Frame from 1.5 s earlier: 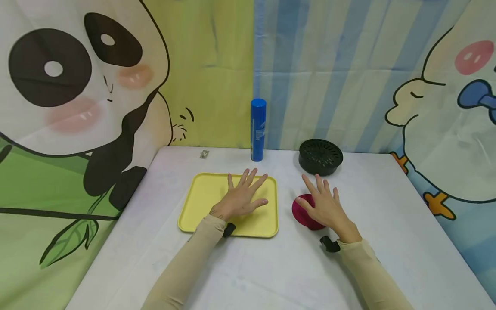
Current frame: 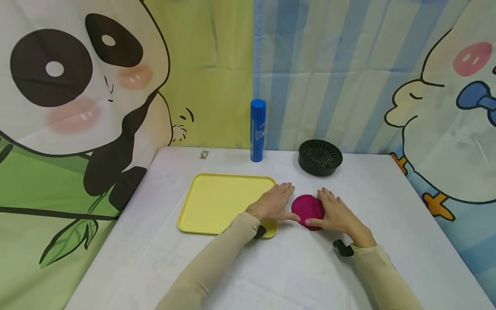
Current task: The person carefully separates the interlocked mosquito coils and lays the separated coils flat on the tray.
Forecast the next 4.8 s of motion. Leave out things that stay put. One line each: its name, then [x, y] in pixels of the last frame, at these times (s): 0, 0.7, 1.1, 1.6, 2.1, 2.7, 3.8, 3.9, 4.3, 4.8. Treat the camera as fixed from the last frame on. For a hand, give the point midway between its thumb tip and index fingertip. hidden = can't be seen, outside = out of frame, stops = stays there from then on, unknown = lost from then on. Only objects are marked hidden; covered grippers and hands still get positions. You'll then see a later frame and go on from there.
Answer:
magenta spiral mosquito coil: [308, 212] [308, 212] [308, 212] [308, 212] [311, 210] [313, 209] [314, 205] [314, 203] [314, 197] [314, 191]
magenta spiral mosquito coil: [308, 212] [308, 212] [308, 212] [308, 212] [311, 210] [313, 209] [314, 205] [314, 203] [314, 197] [314, 191]
left hand: [296, 204] [303, 208] [302, 212] [302, 215] [302, 215] [303, 212] [302, 194] [302, 192] [300, 189] [298, 184]
right hand: [311, 207] [312, 213] [312, 213] [311, 214] [311, 214] [314, 213] [326, 201] [327, 200] [328, 196] [330, 191]

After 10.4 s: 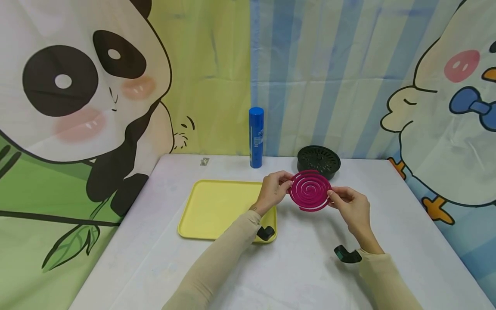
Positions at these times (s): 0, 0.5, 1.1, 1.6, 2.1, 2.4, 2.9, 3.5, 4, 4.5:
magenta spiral mosquito coil: [310, 189] [310, 190] [310, 189] [309, 188] [311, 189] [313, 189] [314, 189] [314, 191] [317, 194] [318, 196]
magenta spiral mosquito coil: [312, 190] [312, 191] [311, 189] [311, 188] [313, 189] [316, 188] [318, 189] [318, 187] [320, 188] [323, 188]
left hand: [292, 181] [293, 181] [292, 181] [291, 181] [293, 181] [291, 182] [294, 185] [295, 186] [297, 190] [300, 190]

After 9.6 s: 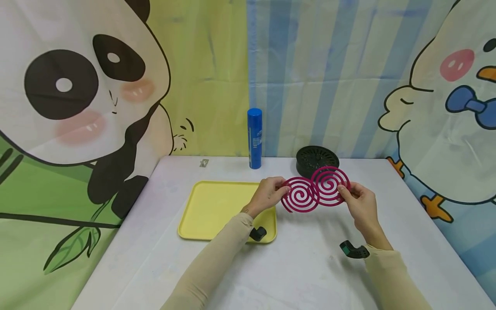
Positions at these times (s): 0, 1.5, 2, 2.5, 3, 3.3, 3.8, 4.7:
magenta spiral mosquito coil: [300, 195] [295, 194] [293, 192] [288, 190] [280, 188] [275, 187] [265, 188] [249, 193]
magenta spiral mosquito coil: [330, 186] [334, 188] [333, 187] [329, 187] [321, 188] [316, 189] [306, 191] [291, 196]
left hand: [289, 188] [284, 188] [282, 187] [276, 186] [268, 185] [263, 184] [253, 185] [237, 190]
right hand: [340, 185] [342, 187] [342, 187] [339, 187] [331, 188] [325, 188] [315, 190] [300, 194]

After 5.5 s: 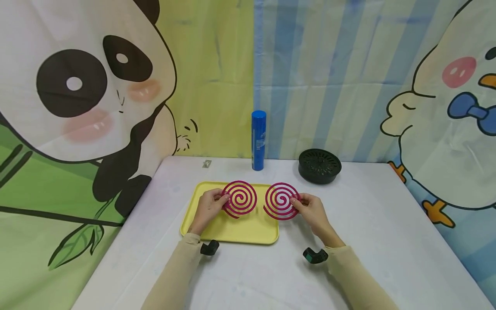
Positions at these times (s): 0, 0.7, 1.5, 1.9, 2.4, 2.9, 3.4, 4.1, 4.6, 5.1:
magenta spiral mosquito coil: [239, 198] [231, 201] [228, 204] [225, 206] [223, 206] [222, 208] stops
magenta spiral mosquito coil: [282, 201] [276, 203] [271, 205] [269, 205] [268, 207] stops
left hand: [227, 196] [219, 199] [215, 202] [213, 203] [211, 204] [209, 203] [207, 203] [203, 206] [216, 204] [221, 210]
right hand: [290, 199] [283, 202] [279, 203] [277, 204] [275, 205] stops

